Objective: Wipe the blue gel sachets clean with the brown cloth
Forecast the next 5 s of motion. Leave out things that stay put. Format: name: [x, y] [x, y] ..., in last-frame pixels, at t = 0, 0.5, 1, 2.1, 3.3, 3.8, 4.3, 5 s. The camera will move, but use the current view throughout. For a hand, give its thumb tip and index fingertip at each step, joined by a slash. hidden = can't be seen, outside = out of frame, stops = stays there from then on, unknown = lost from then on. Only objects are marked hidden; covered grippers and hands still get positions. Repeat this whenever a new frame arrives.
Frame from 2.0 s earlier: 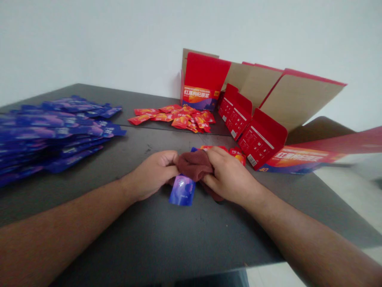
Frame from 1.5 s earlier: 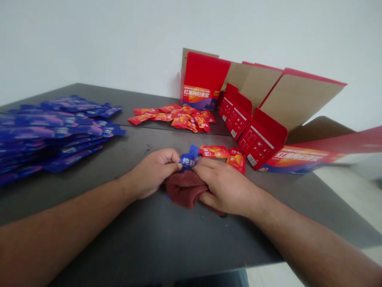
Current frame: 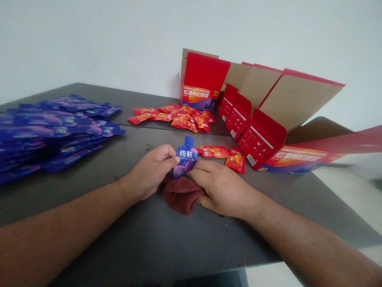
brown cloth: [183, 195] [187, 186] [191, 176] [190, 177] [190, 177] [189, 183] [187, 190] [188, 189]
right hand: [195, 189]/[187, 182] [198, 185]/[191, 178] [201, 179]/[197, 173] [201, 179]/[197, 174] [201, 180]/[198, 174] [200, 184]/[195, 179] stops

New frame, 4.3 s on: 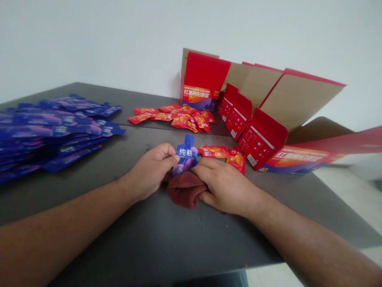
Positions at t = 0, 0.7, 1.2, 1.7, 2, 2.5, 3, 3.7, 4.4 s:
brown cloth: [187, 190] [188, 189] [188, 188] [191, 174] [186, 193] [187, 183] [188, 183] [185, 188] [188, 191]
right hand: [198, 187]/[194, 181] [199, 186]/[193, 180] [199, 186]/[193, 180] [202, 177]/[199, 172] [199, 186]/[194, 183] [198, 182]/[195, 179] [195, 183]/[192, 178] [196, 185]/[191, 180] [199, 185]/[196, 183]

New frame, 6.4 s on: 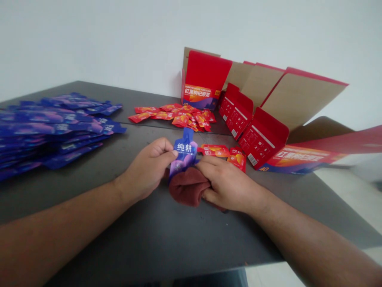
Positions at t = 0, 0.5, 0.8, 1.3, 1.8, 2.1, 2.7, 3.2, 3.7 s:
blue gel sachet: [183, 158] [184, 167] [185, 174] [186, 172] [187, 172] [185, 168] [187, 172] stops
brown cloth: [190, 187] [189, 186] [201, 165] [203, 163] [204, 162] [200, 167] [205, 161] [204, 162] [201, 165]
right hand: [202, 183]/[199, 180] [203, 182]/[199, 179] [207, 167]/[208, 164] [206, 168]/[200, 159] [207, 168]/[198, 157] [206, 172]/[203, 167] [207, 167]/[201, 157] [206, 167]/[198, 156] [205, 172]/[196, 161]

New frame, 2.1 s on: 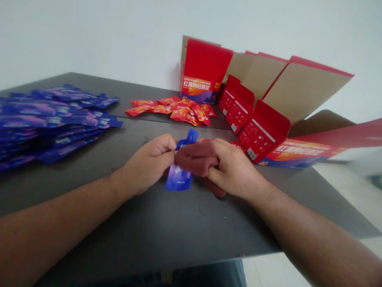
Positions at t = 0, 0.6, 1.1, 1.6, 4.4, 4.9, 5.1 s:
brown cloth: [198, 161] [203, 154] [203, 156] [200, 159] [192, 178] [201, 162] [205, 154]
right hand: [205, 166]/[202, 161] [206, 160]/[200, 150] [205, 161]/[196, 149] [203, 166]/[194, 155] [201, 181]/[192, 175] unknown

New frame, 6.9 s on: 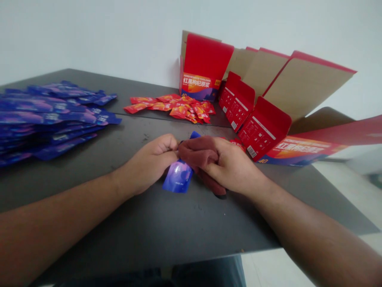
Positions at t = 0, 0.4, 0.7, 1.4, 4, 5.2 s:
blue gel sachet: [183, 164] [182, 164] [181, 158] [182, 157] [188, 157] [186, 161]
brown cloth: [200, 158] [203, 154] [192, 172] hidden [210, 157] [197, 159]
left hand: [182, 154]/[174, 155] [181, 154]/[174, 156] [179, 151]/[173, 154] [180, 152]/[173, 155] [185, 146]/[183, 154] [187, 157]/[179, 160]
right hand: [202, 162]/[192, 151] [205, 159]/[194, 146] [200, 177]/[191, 169] unknown

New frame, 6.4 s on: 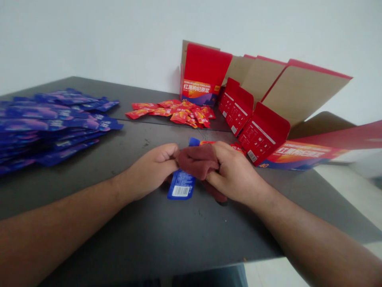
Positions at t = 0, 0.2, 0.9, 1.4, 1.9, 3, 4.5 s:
right hand: [207, 167]/[207, 166] [206, 170]/[206, 167] [206, 170]/[204, 166] [208, 167]/[209, 165] [208, 167]/[208, 165] [206, 172]/[205, 167] [203, 176]/[200, 172]

